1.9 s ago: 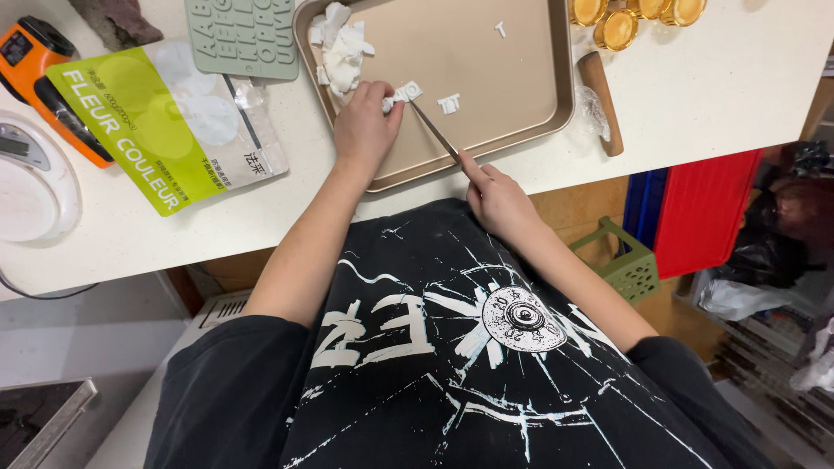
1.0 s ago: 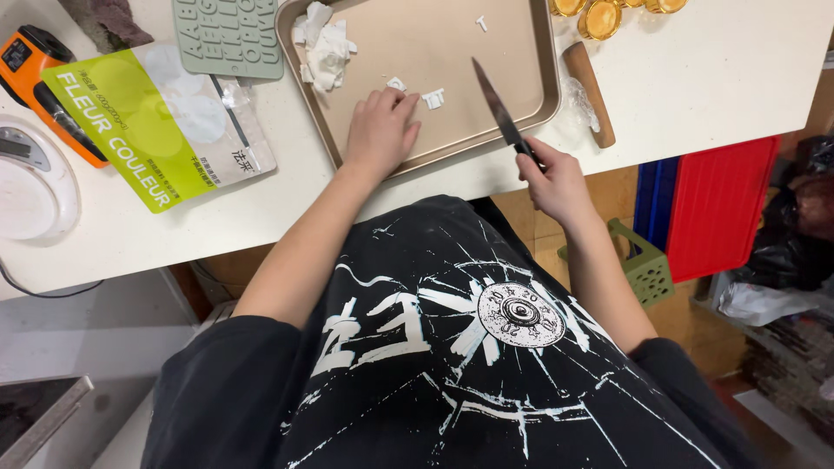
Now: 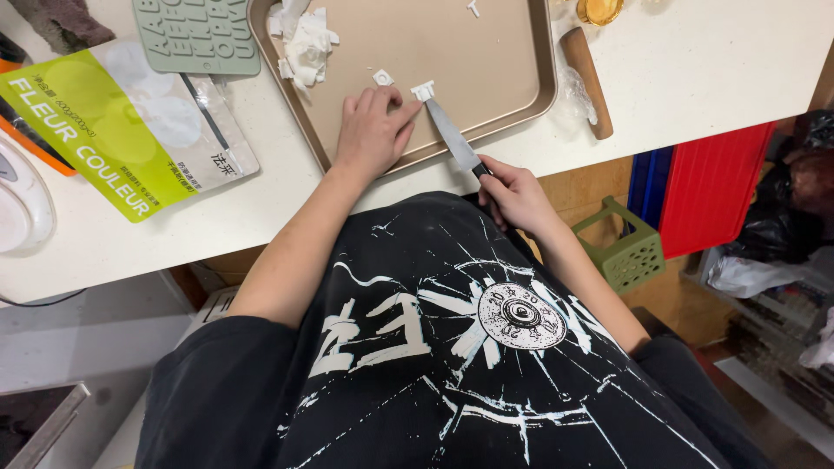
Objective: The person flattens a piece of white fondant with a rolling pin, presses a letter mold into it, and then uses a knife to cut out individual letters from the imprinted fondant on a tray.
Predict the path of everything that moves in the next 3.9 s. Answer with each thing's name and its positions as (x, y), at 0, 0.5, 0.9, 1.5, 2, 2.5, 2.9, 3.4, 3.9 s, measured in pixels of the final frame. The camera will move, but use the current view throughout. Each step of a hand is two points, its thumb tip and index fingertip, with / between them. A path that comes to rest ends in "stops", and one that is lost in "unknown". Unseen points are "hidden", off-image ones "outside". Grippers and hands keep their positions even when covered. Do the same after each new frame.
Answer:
left hand: (410, 127)/(420, 106) (407, 120)/(409, 93) (406, 116)/(407, 89) (405, 118)/(407, 91) (413, 107)/(410, 85) (413, 107)/(408, 85) (407, 108)/(404, 85) stops
right hand: (484, 179)/(470, 156) (493, 187)/(488, 157) (477, 184)/(472, 152) (475, 183)/(470, 149) (471, 183)/(469, 150) (473, 188)/(474, 158) (484, 188)/(480, 160) (473, 177)/(470, 143) (472, 175)/(470, 141)

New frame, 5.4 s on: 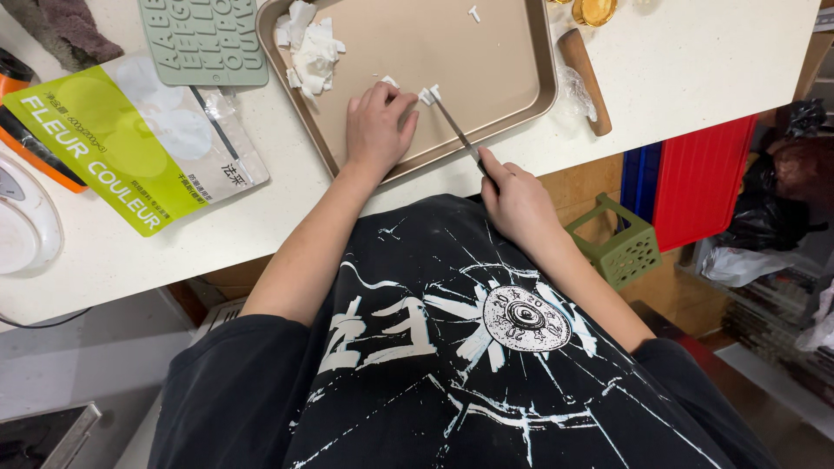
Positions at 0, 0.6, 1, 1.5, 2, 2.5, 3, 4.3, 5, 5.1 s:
kitchen knife with black handle: (465, 142) (468, 142) (462, 144) (462, 145) (461, 144) (460, 145) (461, 148) (506, 151) (516, 139) (514, 137)
white fondant letter T: (425, 96) (424, 103) (423, 103) (424, 103) (423, 103) (421, 107) (426, 108) (444, 113) (426, 126) (426, 126)
left hand: (414, 116)/(414, 101) (414, 117)/(416, 106) (413, 116)/(415, 105) (414, 116)/(415, 104) (414, 117)/(415, 104) (414, 116)/(415, 105) (421, 113)/(422, 104) (438, 121)/(434, 111) (364, 91)/(360, 91) (342, 85)/(338, 86)
right hand: (486, 182)/(482, 149) (488, 183)/(485, 149) (484, 184)/(479, 151) (481, 183)/(476, 150) (482, 183)/(477, 150) (482, 186)/(479, 155) (483, 187)/(480, 156) (526, 186)/(519, 156) (539, 175)/(529, 143) (539, 171)/(527, 137)

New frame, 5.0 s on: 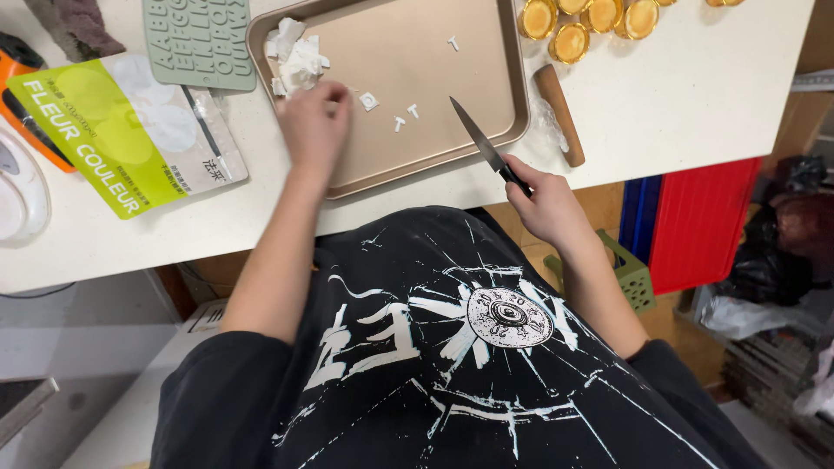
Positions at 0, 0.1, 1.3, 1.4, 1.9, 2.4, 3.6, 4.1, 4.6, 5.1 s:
kitchen knife with black handle: (489, 151) (487, 150) (475, 134) (473, 133) (476, 131) (477, 131) (468, 124) (428, 104) stops
white fondant letter T: (413, 111) (413, 111) (414, 131) (413, 130) (414, 129) (414, 130) (405, 101) (399, 94) stops
left hand: (348, 99)/(344, 99) (328, 92)/(324, 93) (413, 140)/(406, 139) (411, 137)/(406, 139) (411, 135)/(409, 136) (411, 135)/(405, 139) (400, 111)/(396, 114) (399, 100)/(392, 103) stops
right hand: (510, 186)/(501, 157) (510, 182)/(500, 151) (497, 164)/(486, 133) (496, 163)/(487, 133) (496, 161)/(488, 130) (498, 160)/(490, 130) (490, 156)/(484, 125) (452, 140)/(443, 108) stops

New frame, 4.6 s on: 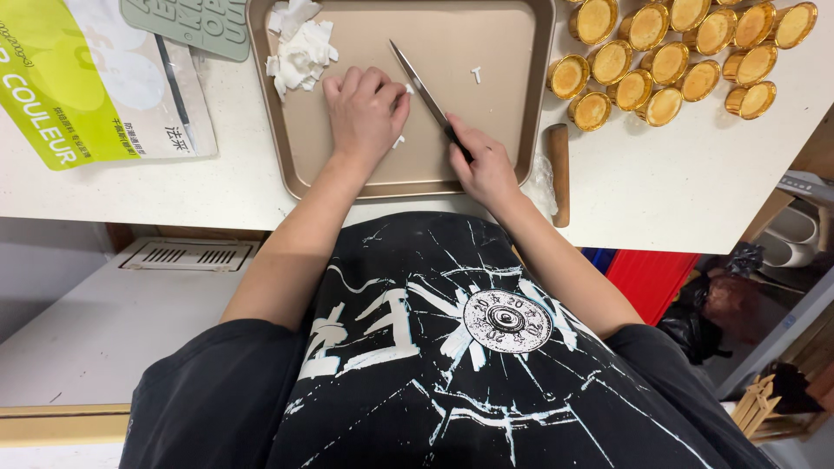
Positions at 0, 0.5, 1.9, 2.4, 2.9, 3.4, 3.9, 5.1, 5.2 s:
kitchen knife with black handle: (433, 107) (431, 108) (433, 106) (432, 134) (469, 122) (480, 119) (479, 119) (471, 135) (469, 132)
left hand: (406, 96)/(401, 96) (407, 96)/(403, 95) (407, 95)/(402, 96) (396, 104)/(406, 102) (337, 74)/(325, 77) (333, 64)/(299, 44) (400, 107)/(405, 90) (408, 103)/(400, 88) (407, 100)/(400, 85)
right hand: (453, 147)/(449, 115) (451, 147)/(447, 115) (453, 152)/(448, 114) (455, 171)/(444, 140) (482, 157)/(475, 126) (491, 152)/(486, 123) (489, 154)/(485, 125) (486, 170)/(484, 145) (486, 171)/(484, 147)

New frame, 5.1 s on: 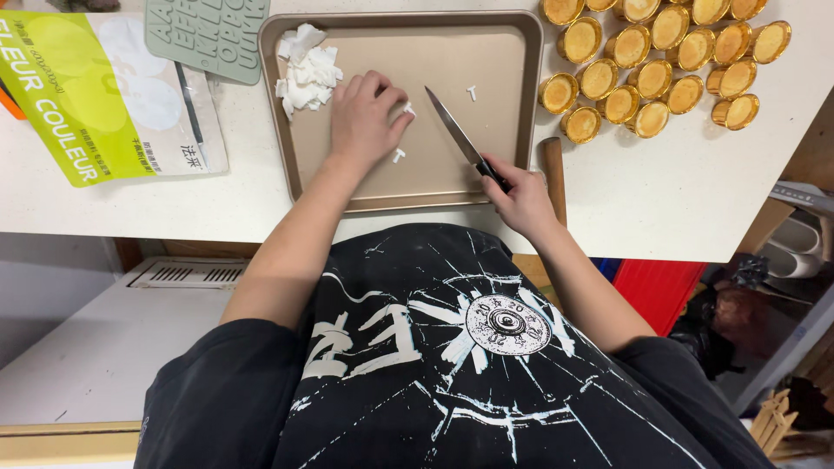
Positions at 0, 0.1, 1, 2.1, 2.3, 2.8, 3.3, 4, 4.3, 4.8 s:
kitchen knife with black handle: (468, 147) (466, 145) (454, 156) (456, 159) (452, 162) (451, 157) (449, 156) (452, 165) (451, 165) (462, 167)
right hand: (483, 180)/(481, 157) (483, 182)/(481, 159) (475, 189)/(472, 164) (477, 195)/(472, 170) (473, 196)/(468, 171) (469, 194)/(466, 168) (469, 193)/(467, 166) (474, 197)/(468, 172) (473, 197)/(467, 173) (483, 197)/(477, 174)

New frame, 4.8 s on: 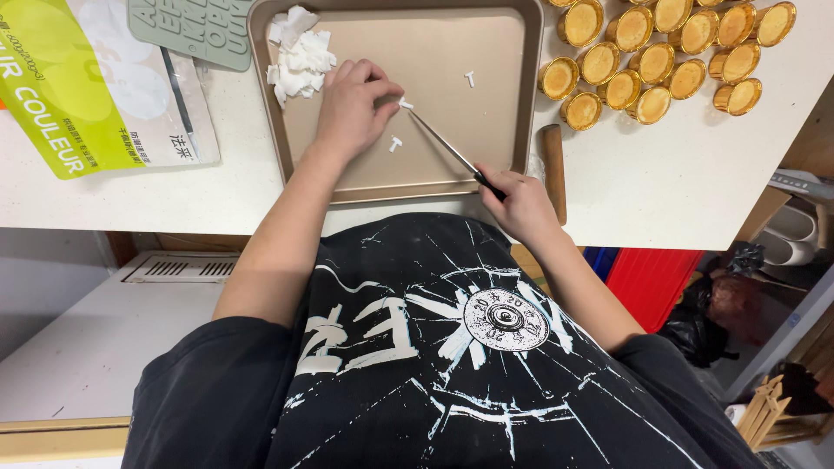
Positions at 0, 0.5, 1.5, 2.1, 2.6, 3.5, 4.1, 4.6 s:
kitchen knife with black handle: (460, 159) (455, 155) (477, 149) (453, 143) (445, 145) (457, 145) stops
left hand: (396, 110)/(397, 96) (406, 103)/(407, 101) (408, 119)/(411, 104) (402, 102)/(396, 98) (400, 98)/(395, 98) (391, 74)/(400, 69) (327, 59)/(321, 65) (400, 113)/(388, 93)
right hand: (482, 189)/(476, 165) (481, 192)/(469, 169) (493, 179)/(487, 155) (469, 178)/(467, 150) (463, 180)/(459, 152) (474, 180)/(472, 152) (483, 176)/(476, 150) (476, 172)/(472, 147)

